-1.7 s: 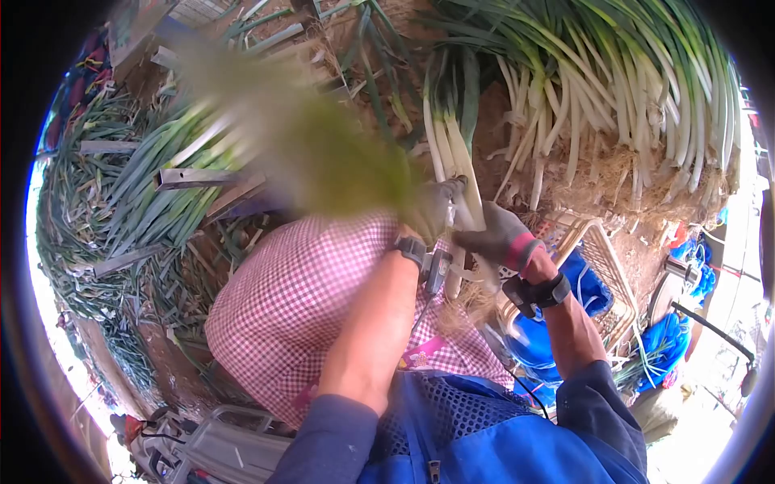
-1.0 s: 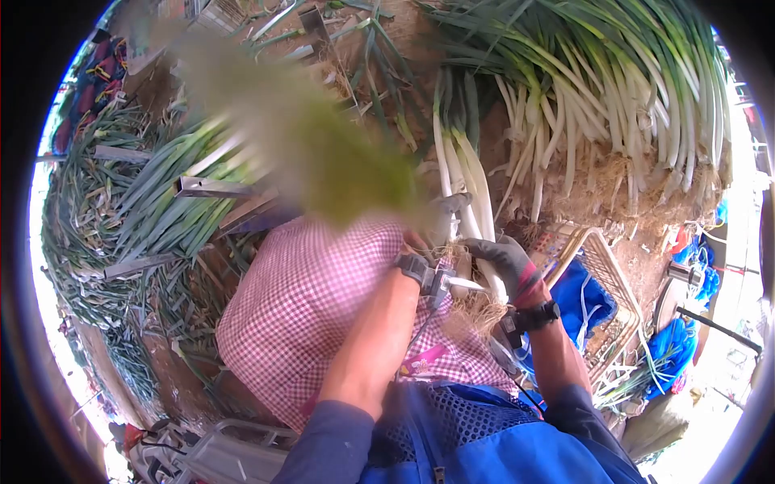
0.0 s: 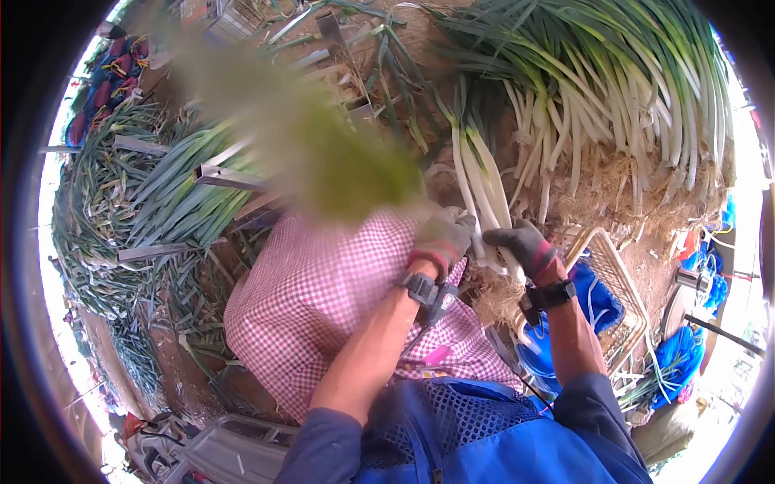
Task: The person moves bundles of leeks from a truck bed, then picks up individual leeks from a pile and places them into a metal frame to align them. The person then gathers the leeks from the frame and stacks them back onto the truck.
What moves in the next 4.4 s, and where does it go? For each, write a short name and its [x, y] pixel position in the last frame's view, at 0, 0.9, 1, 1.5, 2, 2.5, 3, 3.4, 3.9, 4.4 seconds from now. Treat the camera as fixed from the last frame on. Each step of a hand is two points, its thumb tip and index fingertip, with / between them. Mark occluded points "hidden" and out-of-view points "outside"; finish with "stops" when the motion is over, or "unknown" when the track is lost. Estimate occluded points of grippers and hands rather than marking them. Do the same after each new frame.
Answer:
bunch of leeks: [473, 152] [458, 147] [461, 148] [464, 195] [485, 62] [102, 154] [217, 114] [245, 114] hidden hidden
left hand: [470, 215]/[463, 218] [489, 291]/[493, 272] [477, 267]/[472, 225] [463, 191]/[494, 188] [531, 143]/[520, 110] [50, 230]/[57, 178] [192, 136]/[192, 130] [224, 116]/[215, 104] [226, 119]/[224, 113] [212, 121]/[206, 106]
right hand: [489, 242]/[489, 238] [494, 243]/[488, 236] [495, 243]/[490, 239] [511, 357]/[514, 313] [545, 334]/[558, 284] [285, 66]/[243, 38] [310, 79]/[301, 59] [306, 99]/[299, 87] [297, 92]/[295, 86] [393, 97]/[395, 90]

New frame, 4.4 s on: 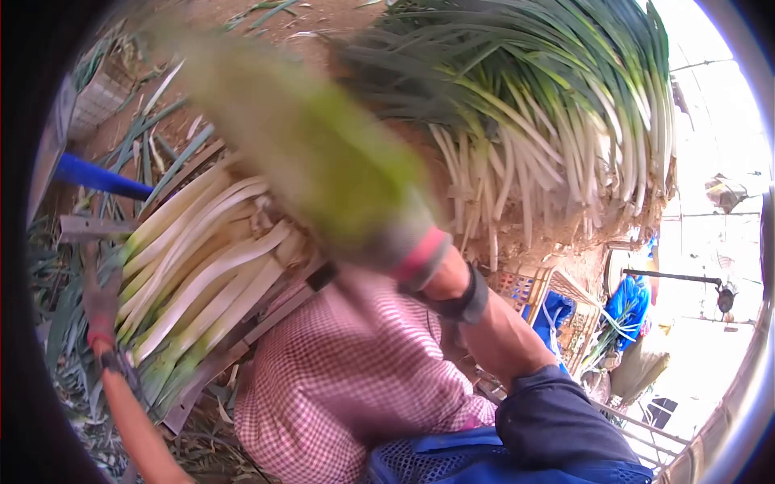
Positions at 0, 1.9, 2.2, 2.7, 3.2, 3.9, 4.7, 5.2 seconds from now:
bunch of leeks: hidden [436, 234] [426, 237] [429, 240] [428, 236] [445, 258] hidden [136, 350]
left hand: [109, 272]/[95, 249] [448, 273]/[453, 282] [437, 277]/[442, 282] [445, 275]/[449, 280] [444, 291]/[448, 296] [473, 271]/[478, 267] unknown
right hand: [348, 213]/[344, 197] [462, 302]/[445, 290] [454, 262]/[439, 270] [457, 320]/[445, 301] [462, 288]/[450, 289] [500, 353]/[480, 337] [400, 442]/[326, 391] [262, 255]/[218, 219]

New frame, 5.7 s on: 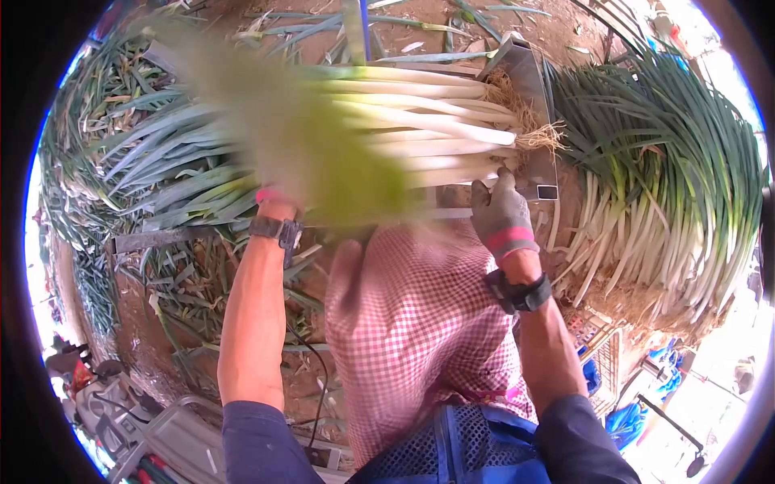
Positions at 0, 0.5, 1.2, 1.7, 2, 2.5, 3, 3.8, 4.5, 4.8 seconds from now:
bunch of leeks: [351, 123] [368, 125] [342, 127] [336, 132] [349, 144] [328, 149] [315, 152] [314, 147] [313, 142] hidden
left hand: [320, 141]/[312, 115] [325, 136]/[317, 109] [324, 147]/[313, 119] [304, 125]/[294, 99] [304, 187]/[303, 162] [294, 188]/[297, 168] [312, 187]/[305, 163] [299, 135]/[300, 102] [290, 151]/[289, 133] [297, 135]/[292, 112]
right hand: [480, 186]/[497, 181] [498, 181]/[503, 189] [470, 151]/[468, 127] [484, 134]/[471, 117] [484, 165]/[473, 153] [479, 168]/[473, 157] [464, 147]/[463, 137] [411, 131]/[409, 116] [421, 130]/[419, 122] [424, 134]/[422, 129]

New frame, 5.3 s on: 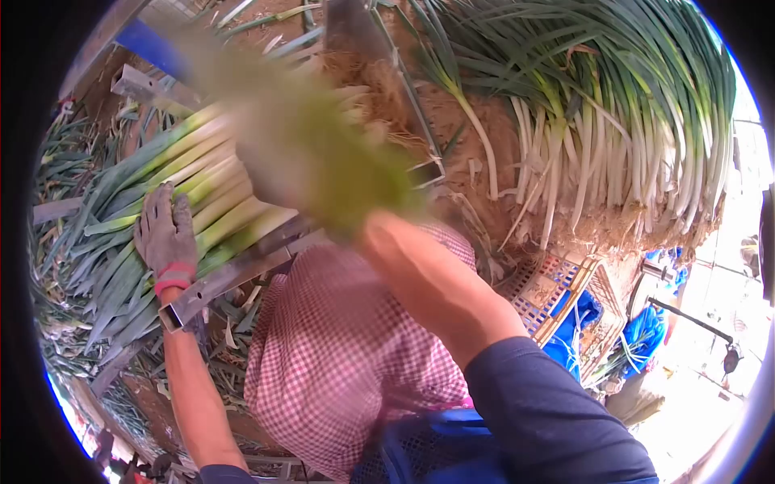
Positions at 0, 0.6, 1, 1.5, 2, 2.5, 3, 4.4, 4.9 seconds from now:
small bunch of leeks: hidden [585, 114] [570, 122] [540, 104] [591, 51] [661, 85] [721, 72] hidden [121, 165]
left hand: [180, 202]/[164, 184] [165, 206]/[158, 187] [163, 207]/[154, 190] [169, 207]/[159, 188] [112, 204]/[131, 211] [637, 231]/[634, 227] [673, 199]/[645, 193] unknown
right hand: [258, 171]/[255, 166] [558, 178]/[564, 169] [560, 144]/[576, 135] [529, 142]/[535, 138] [606, 134]/[589, 149] [707, 256]/[677, 247] unknown

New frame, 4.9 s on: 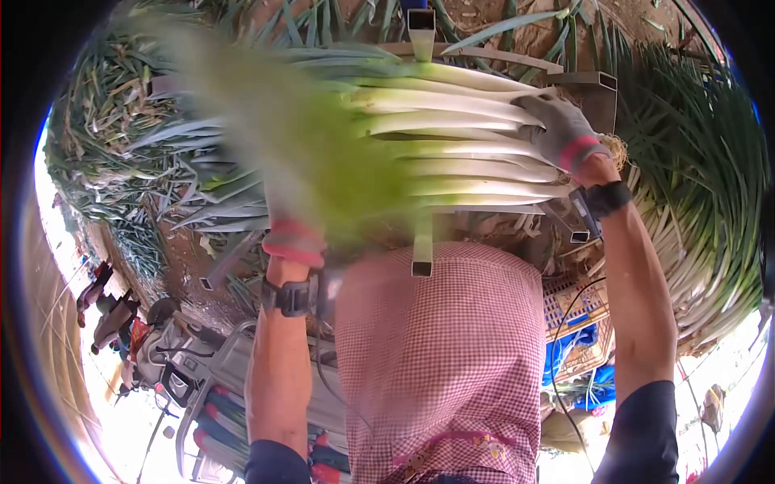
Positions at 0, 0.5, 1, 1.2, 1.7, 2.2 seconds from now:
small bunch of leeks: [378, 111] [407, 94] [430, 79] [437, 77] [429, 84] [392, 98]
left hand: [326, 140]/[324, 130] [382, 101]/[371, 86] [382, 91]/[372, 79] [383, 90]/[373, 79] [361, 95]/[353, 84] [350, 97]/[341, 87]
right hand: [524, 130]/[520, 105] [517, 124]/[511, 106] [508, 109]/[510, 87] [506, 95]/[510, 86] [528, 104]/[531, 95] [532, 109]/[533, 95]

